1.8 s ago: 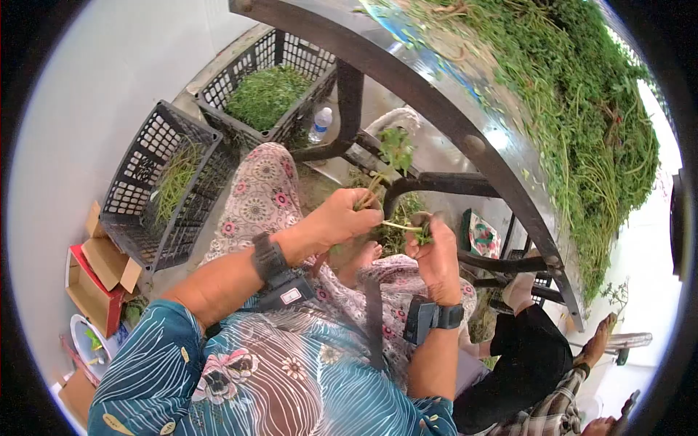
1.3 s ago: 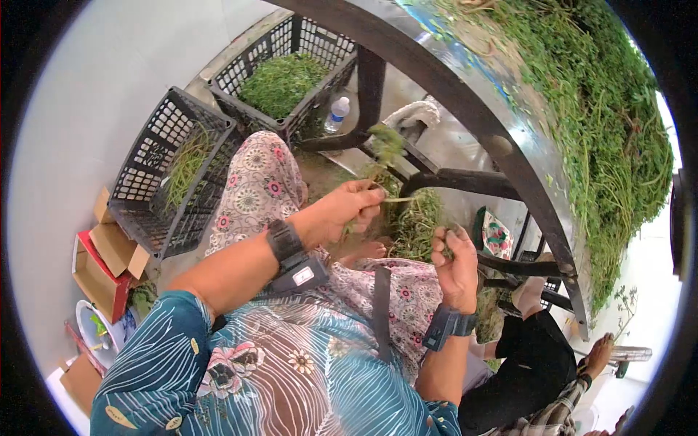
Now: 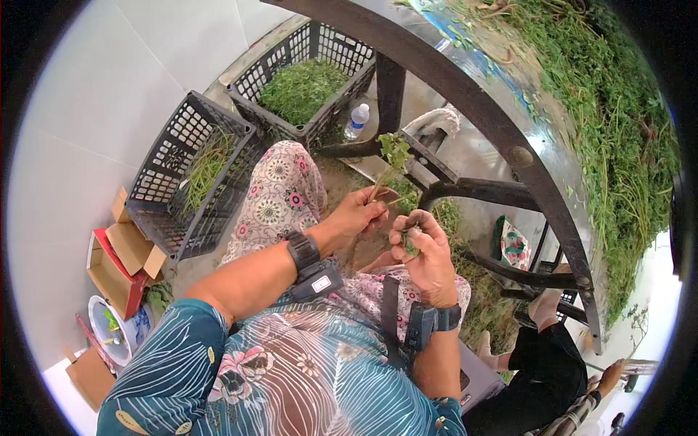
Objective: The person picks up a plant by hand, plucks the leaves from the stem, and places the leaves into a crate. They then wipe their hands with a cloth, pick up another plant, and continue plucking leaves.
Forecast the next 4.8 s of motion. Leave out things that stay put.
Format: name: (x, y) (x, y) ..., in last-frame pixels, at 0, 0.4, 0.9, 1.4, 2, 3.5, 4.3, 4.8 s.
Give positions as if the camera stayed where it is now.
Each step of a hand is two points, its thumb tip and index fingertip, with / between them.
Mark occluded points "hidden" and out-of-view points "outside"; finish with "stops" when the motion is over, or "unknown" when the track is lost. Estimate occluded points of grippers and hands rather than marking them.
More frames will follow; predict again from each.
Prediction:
leafy plant with brownish stems: (376, 193) (381, 200) (404, 209) (393, 206) (396, 208) (401, 211) (408, 223) (406, 222)
handful of plucked green leaves: (411, 241) (416, 236) hidden hidden hidden (456, 245) (446, 235) (440, 229)
left hand: (385, 203)/(392, 199) (389, 196)/(400, 205) (401, 215)/(406, 216) (395, 207)/(395, 209) (400, 216)/(397, 216) (401, 217)/(400, 225) (407, 234)/(404, 240) (403, 230)/(401, 238)
right hand: (414, 227)/(412, 218) (417, 215)/(414, 210) (421, 208)/(418, 203) (403, 223)/(402, 217) (410, 229)/(409, 221) (464, 231)/(456, 225) (427, 223)/(433, 211) (434, 222)/(436, 217)

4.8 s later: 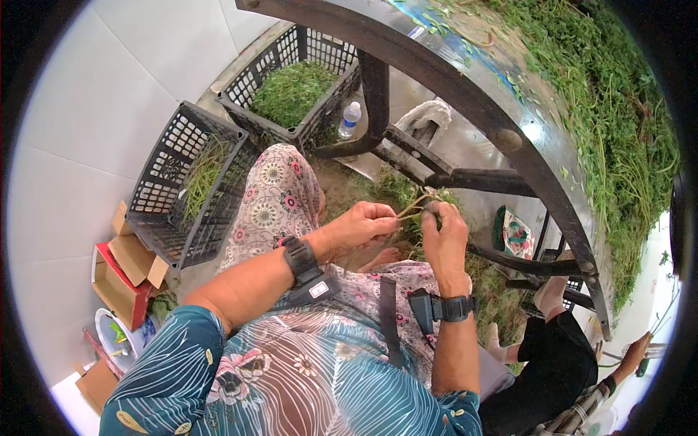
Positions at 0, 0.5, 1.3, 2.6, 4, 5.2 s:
leafy plant with brownish stems: (399, 216) (392, 209) (402, 222) (405, 226) (359, 197) (345, 188)
handful of plucked green leaves: (435, 221) (441, 245) (448, 220) hidden (430, 241) hidden
left hand: (397, 224)/(396, 232) (391, 213)/(388, 221) (398, 229)/(398, 237) (398, 231)/(396, 241) (365, 190)/(367, 201) (349, 164)/(353, 160)
right hand: (428, 214)/(430, 209) (441, 222)/(437, 218) (439, 216)/(445, 211) (443, 237)/(442, 229) (437, 226)/(430, 222) (482, 242)/(474, 237)

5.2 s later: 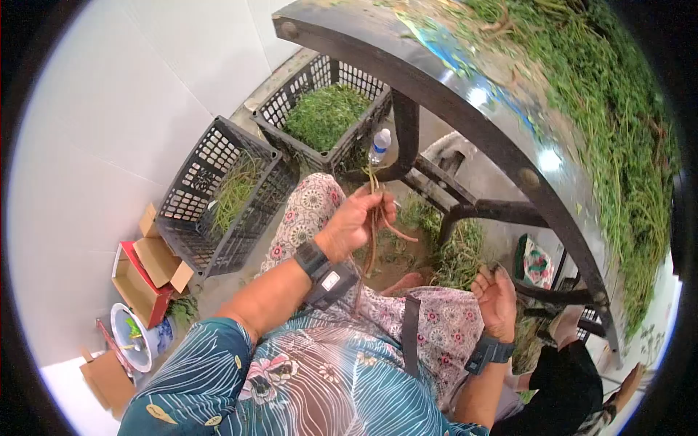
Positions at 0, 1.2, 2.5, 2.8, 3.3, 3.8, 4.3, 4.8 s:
leafy plant with brownish stems: (375, 216) (417, 222) (417, 235) (411, 231) (337, 184) (235, 181) (236, 171) hidden
left hand: (380, 194)/(384, 189) (403, 197)/(415, 199) (408, 223)/(413, 222) (415, 226)/(419, 226) (335, 173)/(347, 176) (225, 171)/(232, 167) (212, 166)/(224, 173) (370, 215)/(377, 217)
right hand: (500, 271)/(493, 266) (437, 269)/(425, 263) (436, 274)/(428, 268) (422, 282)/(416, 275) (428, 279)/(420, 273) (423, 279)/(415, 276) (430, 277)/(422, 272) (478, 204)/(473, 200)

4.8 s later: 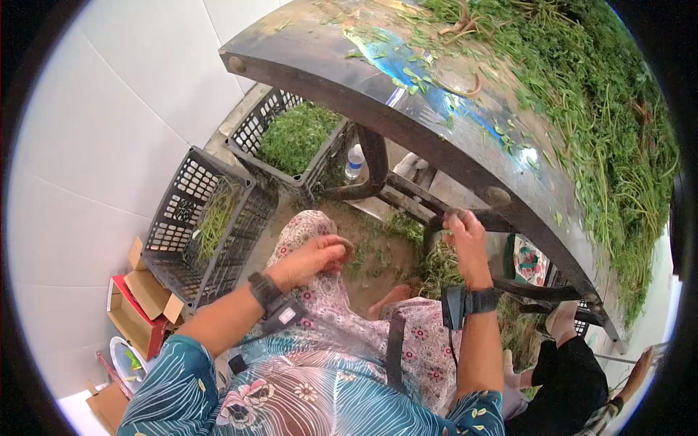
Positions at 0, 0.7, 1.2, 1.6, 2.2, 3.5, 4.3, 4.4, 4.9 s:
white cloth with blue dots: (412, 167) (443, 213) (477, 273) (502, 411) (470, 391) (453, 383) (414, 394) (419, 401) (410, 384)
left hand: (339, 242)/(348, 242) (330, 229)/(341, 227) (402, 257)/(420, 222) outside outside outside outside outside outside
right hand: (451, 218)/(447, 214) (445, 173)/(448, 161) (516, 303)/(517, 264) (478, 336)/(494, 303) (463, 353)/(478, 322) (459, 357)/(475, 326) (478, 361)/(496, 332) (472, 361)/(489, 331) (460, 355)/(472, 319)

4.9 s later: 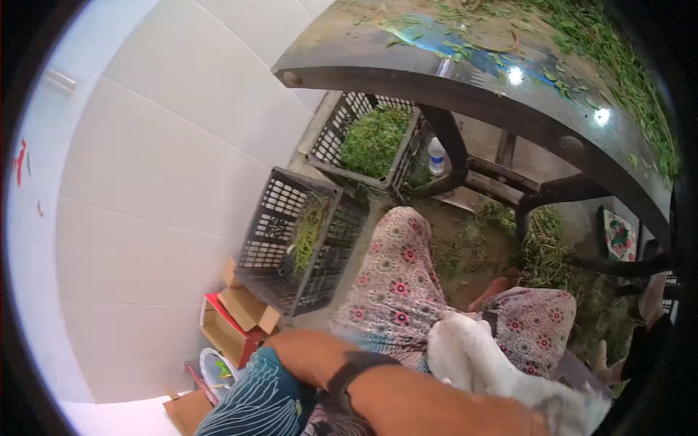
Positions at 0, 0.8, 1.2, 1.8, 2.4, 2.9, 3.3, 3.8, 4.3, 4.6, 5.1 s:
white cloth with blue dots: (502, 371) (524, 206) (490, 187) (496, 184) (498, 181) (501, 177) (502, 175) hidden hidden hidden hidden
left hand: outside (485, 203)/(501, 188) (493, 192)/(498, 179) (499, 167)/(506, 164) (477, 186)/(481, 180) (470, 206)/(479, 204) (481, 213)/(492, 211) (580, 76)/(587, 69) (581, 80)/(581, 72) stops
right hand: (556, 340)/(569, 297) (578, 222)/(573, 210) (544, 158)/(544, 150) (513, 180)/(505, 172) (529, 161)/(527, 150) (519, 152)/(519, 143) (507, 164)/(507, 152) (653, 109)/(640, 90) unknown

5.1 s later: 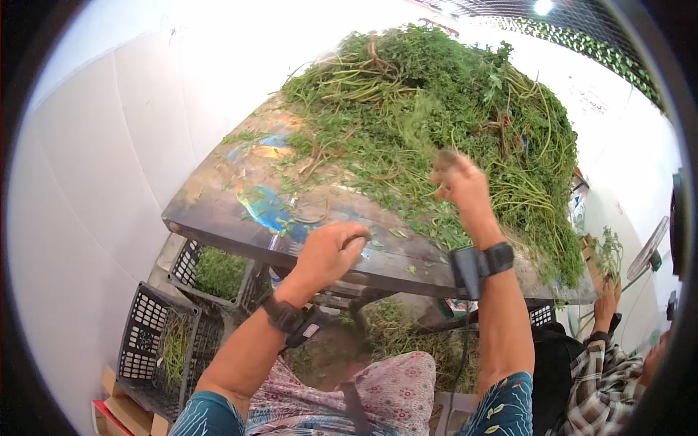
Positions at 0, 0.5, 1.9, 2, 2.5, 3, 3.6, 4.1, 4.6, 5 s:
leafy plant with green stems: (423, 136) (366, 185) (340, 313) (338, 315) (331, 314) (329, 315) (325, 314) (328, 318) (320, 315) (319, 316)
left hand: (360, 243)/(363, 235) (357, 230)/(360, 234) (339, 348)/(339, 344) (338, 348)/(340, 347) (333, 345)/(332, 344) (329, 346)/(327, 343) (326, 345)/(324, 344) (330, 344)/(329, 345) (323, 344)/(322, 347) (325, 342)/(321, 345)
right hand: (468, 157)/(467, 140) (396, 236)/(392, 217) (367, 344)/(356, 337) (376, 341)/(359, 334) (353, 339)/(346, 336) (347, 339)/(344, 330) (356, 350)/(350, 338) (342, 345)/(337, 341) (366, 349)/(360, 346) (356, 356)/(353, 347)

